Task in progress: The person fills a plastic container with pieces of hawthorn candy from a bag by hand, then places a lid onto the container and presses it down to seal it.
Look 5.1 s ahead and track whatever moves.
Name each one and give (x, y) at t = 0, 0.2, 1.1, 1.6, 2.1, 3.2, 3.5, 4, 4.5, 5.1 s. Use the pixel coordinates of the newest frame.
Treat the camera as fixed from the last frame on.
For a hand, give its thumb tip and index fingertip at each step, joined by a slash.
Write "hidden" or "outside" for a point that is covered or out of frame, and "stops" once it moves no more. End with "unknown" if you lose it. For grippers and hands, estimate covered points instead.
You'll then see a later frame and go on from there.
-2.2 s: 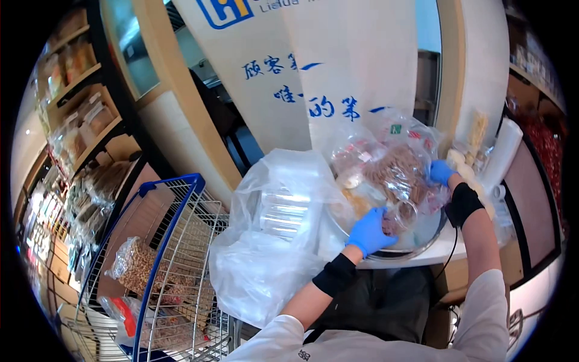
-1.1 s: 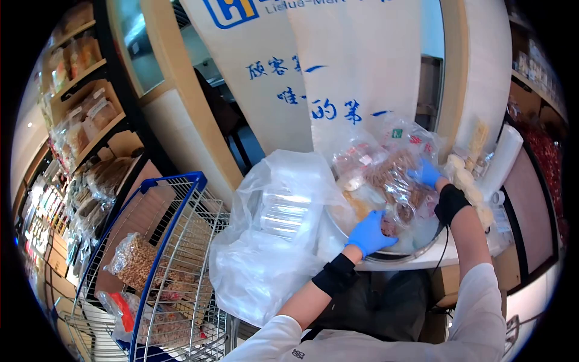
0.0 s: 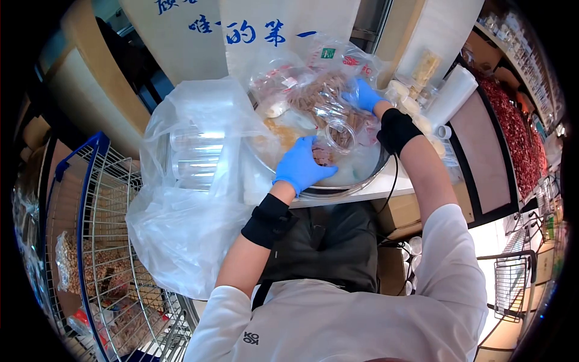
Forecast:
clear plastic jar: (331, 145) (332, 144) (334, 154) (335, 158) (335, 163) (335, 161) (337, 165) (335, 159) (330, 159) (326, 158)
bunch of brown hawthorn candy sticks: hidden hidden (365, 117) (351, 154) (342, 164) hidden hidden hidden hidden hidden
left hand: (334, 166)/(312, 137) (334, 166)/(312, 137) (327, 173)/(318, 141) (326, 175)/(323, 141) (324, 174)/(325, 141) (324, 175)/(325, 144) (324, 174)/(327, 142) (323, 171)/(321, 139) (326, 176)/(327, 143) (325, 176)/(326, 142)
right hand: (339, 93)/(343, 83) (340, 93)/(344, 84) (379, 100)/(376, 98) (354, 160)/(354, 150) (347, 173)/(348, 167) (345, 160)/(345, 156) (345, 166)/(347, 162) (367, 102)/(366, 96) (359, 107)/(359, 101) (360, 103)/(358, 95)

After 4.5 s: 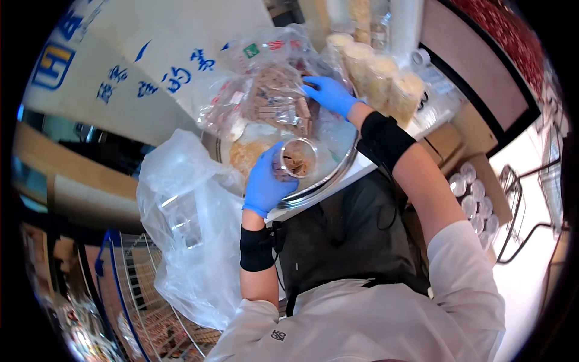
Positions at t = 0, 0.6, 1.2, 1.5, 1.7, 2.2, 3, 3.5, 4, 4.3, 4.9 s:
bunch of brown hawthorn candy sticks: hidden hidden hidden (306, 79) (307, 75) (309, 143) (296, 163) hidden hidden hidden hidden
right hand: (305, 86)/(304, 78) (304, 80)/(300, 73) (307, 83)/(305, 82) (306, 79)/(302, 77) (310, 71)/(307, 66) (320, 145)/(310, 129) (308, 156)/(300, 150) (307, 165)/(303, 159) (306, 70)/(304, 63) (296, 83)/(295, 78) (297, 82)/(292, 74)

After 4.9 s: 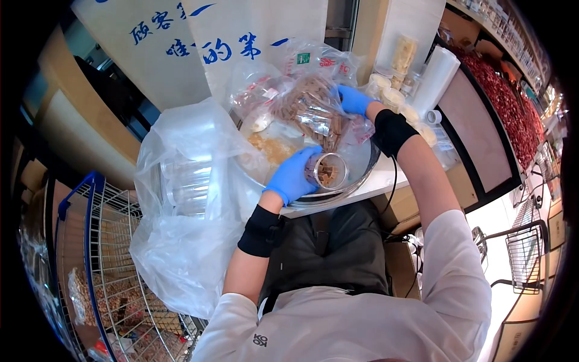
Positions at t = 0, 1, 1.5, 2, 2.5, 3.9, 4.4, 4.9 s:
bunch of brown hawthorn candy sticks: hidden (337, 176) (330, 165) hidden hidden hidden hidden hidden
left hand: (323, 179)/(319, 146) (313, 176)/(311, 145) (313, 175)/(312, 146) (312, 175)/(312, 147) (311, 172)/(319, 141) (316, 173)/(318, 143) stops
right hand: (334, 101)/(331, 93) (339, 178)/(326, 165) (337, 172)/(331, 158) (322, 173)/(321, 169) (349, 91)/(348, 87) (333, 106)/(329, 102) (324, 98)/(323, 100) (322, 104)/(327, 101)

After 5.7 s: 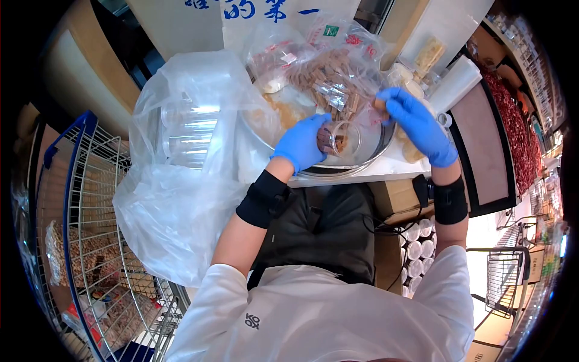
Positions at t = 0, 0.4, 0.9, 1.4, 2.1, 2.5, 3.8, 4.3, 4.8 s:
bunch of brown hawthorn candy sticks: (380, 105) (350, 146) (351, 142) (351, 158) (343, 147) (345, 143) hidden hidden hidden
right hand: (387, 103)/(378, 101) (352, 155)/(343, 144) (354, 147)/(349, 132) (355, 164)/(348, 151) (342, 151)/(340, 141) (346, 146)/(341, 134) (356, 162)/(338, 148) (361, 158)/(338, 141) (364, 161)/(341, 136)

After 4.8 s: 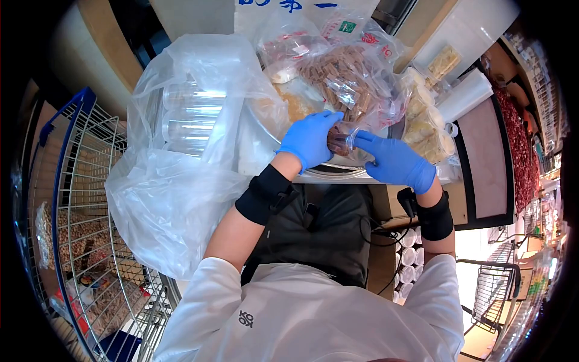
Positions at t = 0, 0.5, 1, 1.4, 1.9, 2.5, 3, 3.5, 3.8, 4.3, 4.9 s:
bunch of brown hawthorn candy sticks: hidden hidden hidden hidden hidden hidden (378, 85) (412, 81) (374, 135) (358, 135) (356, 139)
right hand: (372, 163)/(351, 135) (368, 168)/(347, 130) (386, 68)/(381, 69) (360, 76)/(366, 77) (358, 80)/(359, 78) (358, 80)/(361, 74) (369, 87)/(368, 81) (402, 79)/(402, 70) (378, 140)/(370, 122) (360, 143)/(355, 126) (359, 144)/(356, 127)

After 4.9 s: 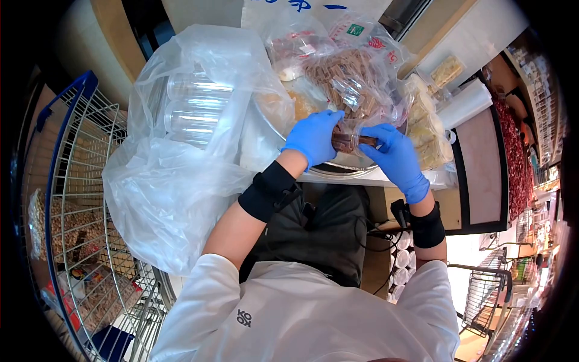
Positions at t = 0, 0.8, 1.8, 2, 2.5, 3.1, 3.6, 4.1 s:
clear plastic jar: (347, 138) (347, 140) (350, 141) (351, 146) (347, 151) (345, 146) stops
left hand: (334, 144)/(341, 113) (333, 146)/(341, 115) (335, 138)/(350, 111) (336, 144)/(354, 119) (339, 150)/(355, 124) stops
right hand: (364, 145)/(362, 129) (358, 145)/(355, 129) (404, 107)/(395, 97) (394, 80)/(389, 74) (358, 86)/(360, 80) (361, 83)/(363, 82) (363, 89)/(363, 86) (380, 82)/(382, 76)

